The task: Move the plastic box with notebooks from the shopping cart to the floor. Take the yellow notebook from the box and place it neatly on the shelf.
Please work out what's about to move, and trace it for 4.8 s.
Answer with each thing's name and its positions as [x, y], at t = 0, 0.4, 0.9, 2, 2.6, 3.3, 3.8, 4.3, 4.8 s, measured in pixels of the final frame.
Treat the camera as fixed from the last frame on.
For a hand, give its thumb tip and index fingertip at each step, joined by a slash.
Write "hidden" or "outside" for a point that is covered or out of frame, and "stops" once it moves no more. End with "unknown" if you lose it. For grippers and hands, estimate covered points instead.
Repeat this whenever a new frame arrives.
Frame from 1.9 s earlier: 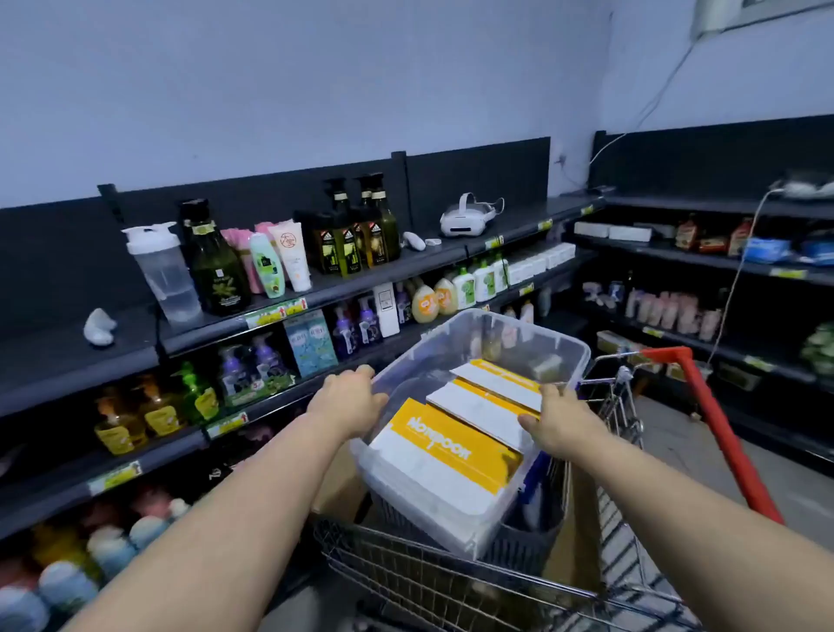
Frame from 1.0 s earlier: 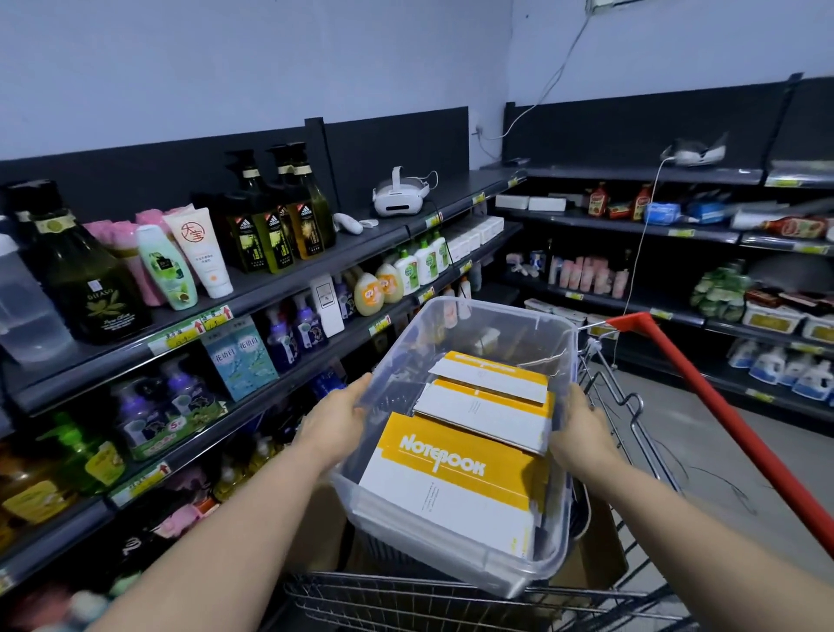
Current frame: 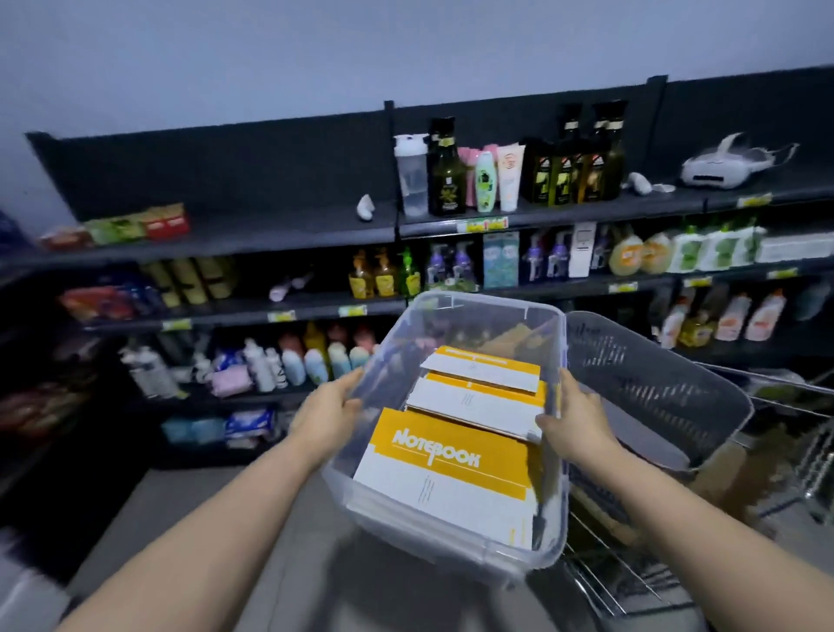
clear plastic box: [456, 430] [274, 559] outside outside outside outside outside outside outside
left hand: [353, 401]/[364, 365] [85, 613]/[106, 545] outside outside outside outside outside outside outside
right hand: [537, 413]/[558, 365] [368, 506]/[374, 438] outside outside outside outside outside outside outside

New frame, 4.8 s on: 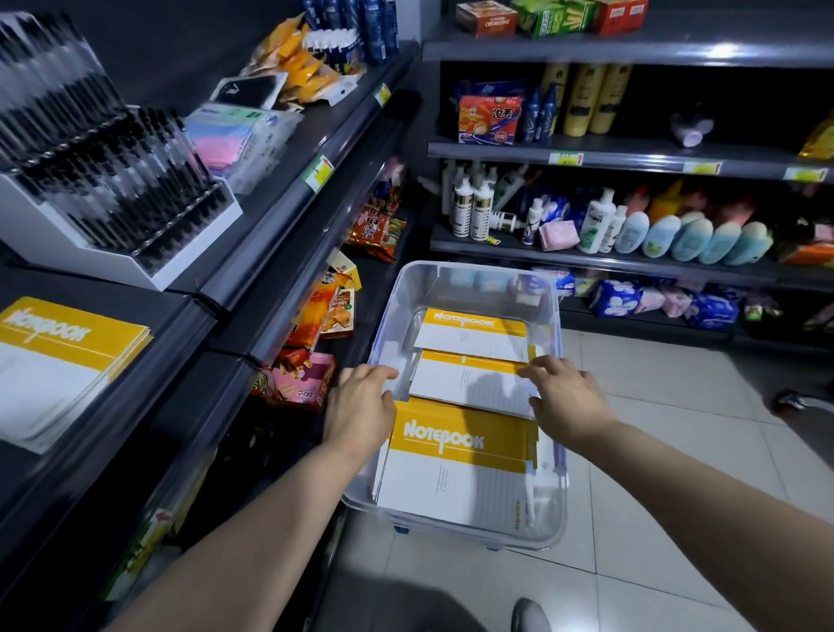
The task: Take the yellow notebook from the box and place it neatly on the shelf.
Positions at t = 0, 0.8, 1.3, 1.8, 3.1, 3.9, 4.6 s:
stack of yellow-and-white notebooks: [472, 382] [472, 382] [472, 382] [449, 399] [455, 332] [519, 326] [509, 342]
yellow-and-white notebook: [455, 464] [455, 464] [455, 464] [455, 464] [455, 464] [455, 464] [470, 476]
left hand: [384, 387]/[393, 366] [436, 418]/[441, 393] [433, 433]/[434, 401] [414, 384]/[405, 377] [425, 342]/[419, 338] [435, 414]/[448, 380] [442, 443]/[442, 420]
right hand: [531, 392]/[517, 359] [518, 382]/[493, 366] [521, 387]/[495, 365] [533, 337]/[509, 326] [476, 320]/[468, 309] [524, 297]/[520, 262] [508, 311]/[504, 273]

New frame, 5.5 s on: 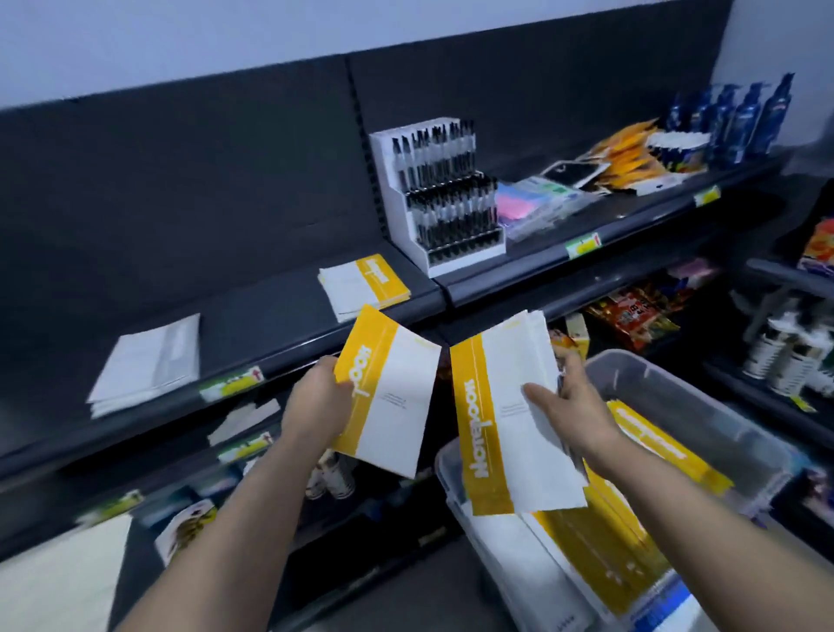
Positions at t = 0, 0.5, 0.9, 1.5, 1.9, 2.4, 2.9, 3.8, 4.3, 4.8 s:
stack of yellow-and-white notebooks: [515, 414] [287, 475] [254, 439] [260, 301] [266, 327] stops
yellow-and-white notebook: [386, 388] [118, 474] [75, 426] [138, 286] [172, 289] [225, 291] [265, 318] stops
left hand: [344, 375]/[345, 372] [45, 478]/[55, 450] [6, 431]/[17, 410] [94, 289]/[88, 278] [133, 287]/[126, 280] [190, 299]/[199, 293] [224, 325]/[218, 309] [506, 408]/[519, 391] [583, 415]/[572, 408] [591, 425]/[583, 423]
right hand: [523, 385]/[541, 352] [318, 431]/[325, 379] [290, 382]/[300, 347] [279, 271]/[283, 265] [277, 304]/[296, 290] [298, 286]/[298, 281] [341, 314]/[340, 301] [633, 492]/[640, 464] [695, 471]/[683, 448] [687, 510]/[667, 501]

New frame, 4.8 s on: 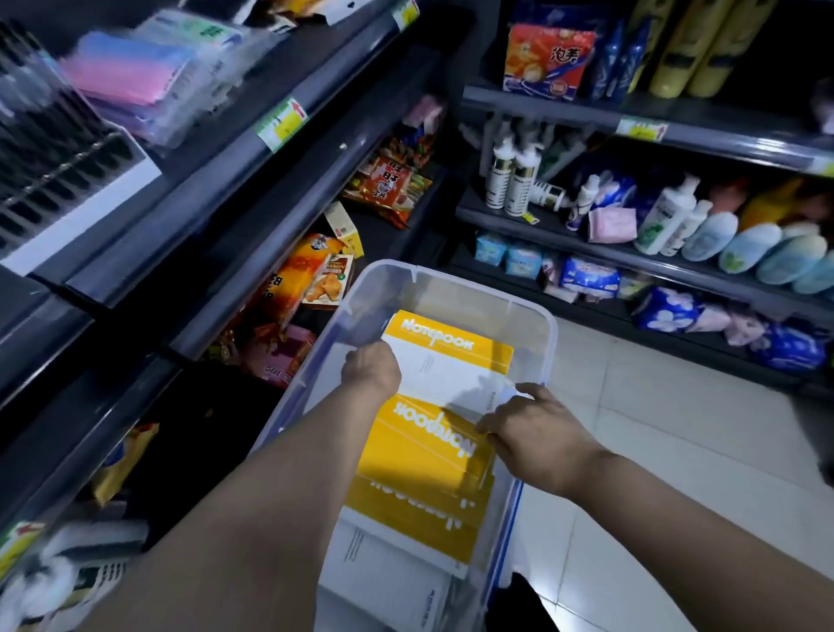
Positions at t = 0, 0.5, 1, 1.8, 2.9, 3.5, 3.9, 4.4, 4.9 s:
small stack of yellow-and-white notebooks: [446, 361] [433, 375] [406, 443] [429, 455] [275, 416] [248, 429] [64, 532] outside outside
bunch of yellow-and-white notebooks: [427, 437] [427, 437] [427, 437] hidden [424, 420] [407, 440] [346, 397] [45, 593] outside
left hand: [386, 363]/[378, 360] [389, 388]/[371, 386] [375, 407]/[353, 389] [416, 449]/[383, 419] [237, 449]/[238, 446] [206, 464]/[210, 468] outside unknown
right hand: [495, 429]/[476, 420] [489, 423]/[471, 411] [459, 449]/[449, 435] [467, 426]/[449, 415] [424, 437]/[425, 362] [426, 415]/[409, 380] [378, 373]/[330, 319] [50, 574]/outside outside

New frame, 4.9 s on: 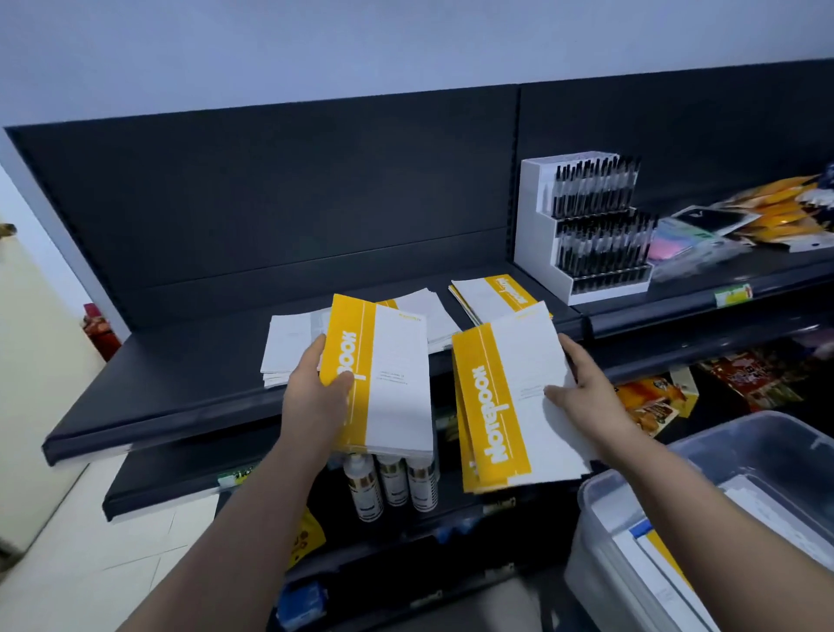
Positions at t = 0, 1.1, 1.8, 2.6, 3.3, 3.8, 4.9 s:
small stack of yellow-and-white notebooks: [379, 375] [414, 295] [421, 319] stops
bunch of yellow-and-white notebooks: [521, 397] [497, 308] [498, 301] stops
bunch of yellow-and-white notebooks: [691, 554] [691, 554] [691, 554] [691, 554] [691, 554] [738, 606] outside
left hand: [343, 369]/[339, 335] [389, 300]/[390, 284] [414, 313]/[419, 297] [627, 470]/[639, 456] [706, 512]/[691, 492] [675, 512]/[659, 492] [723, 572]/[699, 567]
right hand: [550, 386]/[551, 332] [508, 292]/[499, 272] [489, 312]/[477, 305] [808, 569]/[785, 540] [816, 574]/[805, 535] [767, 592]/[773, 551] outside

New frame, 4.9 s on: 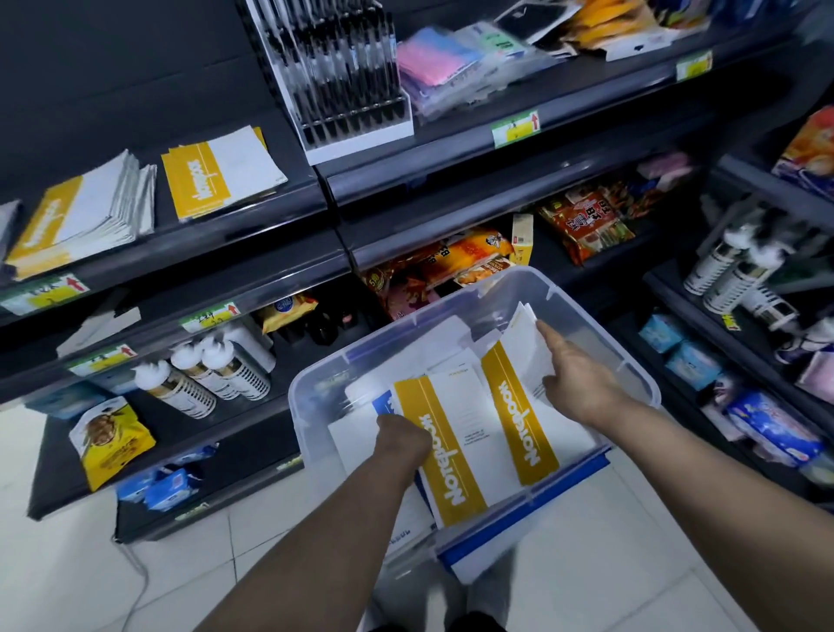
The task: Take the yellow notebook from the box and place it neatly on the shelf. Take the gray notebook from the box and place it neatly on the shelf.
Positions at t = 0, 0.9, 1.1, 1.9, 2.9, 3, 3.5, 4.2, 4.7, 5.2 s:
bunch of yellow-and-white notebooks: [537, 397] [401, 335] [310, 345] [172, 243] [230, 167] [227, 166] stops
loose stack of yellow-and-white notebooks: [450, 437] [265, 341] [162, 353] outside [92, 180] [97, 194] [104, 199] stops
left hand: [420, 432]/[411, 428] [198, 346]/[167, 294] [50, 366]/[5, 304] outside [2, 167]/[10, 148] [9, 184]/[22, 170] [0, 190]/[9, 162] [139, 355]/[169, 335] [322, 365]/[344, 346] [422, 382]/[424, 368]
right hand: [548, 380]/[537, 310] [429, 338]/[412, 258] [331, 343]/[315, 263] [168, 233]/[155, 154] [181, 156]/[155, 130] [171, 162]/[140, 134] [161, 183]/[140, 163] [290, 403]/[291, 360] [495, 465]/[493, 422] [538, 405]/[544, 374]

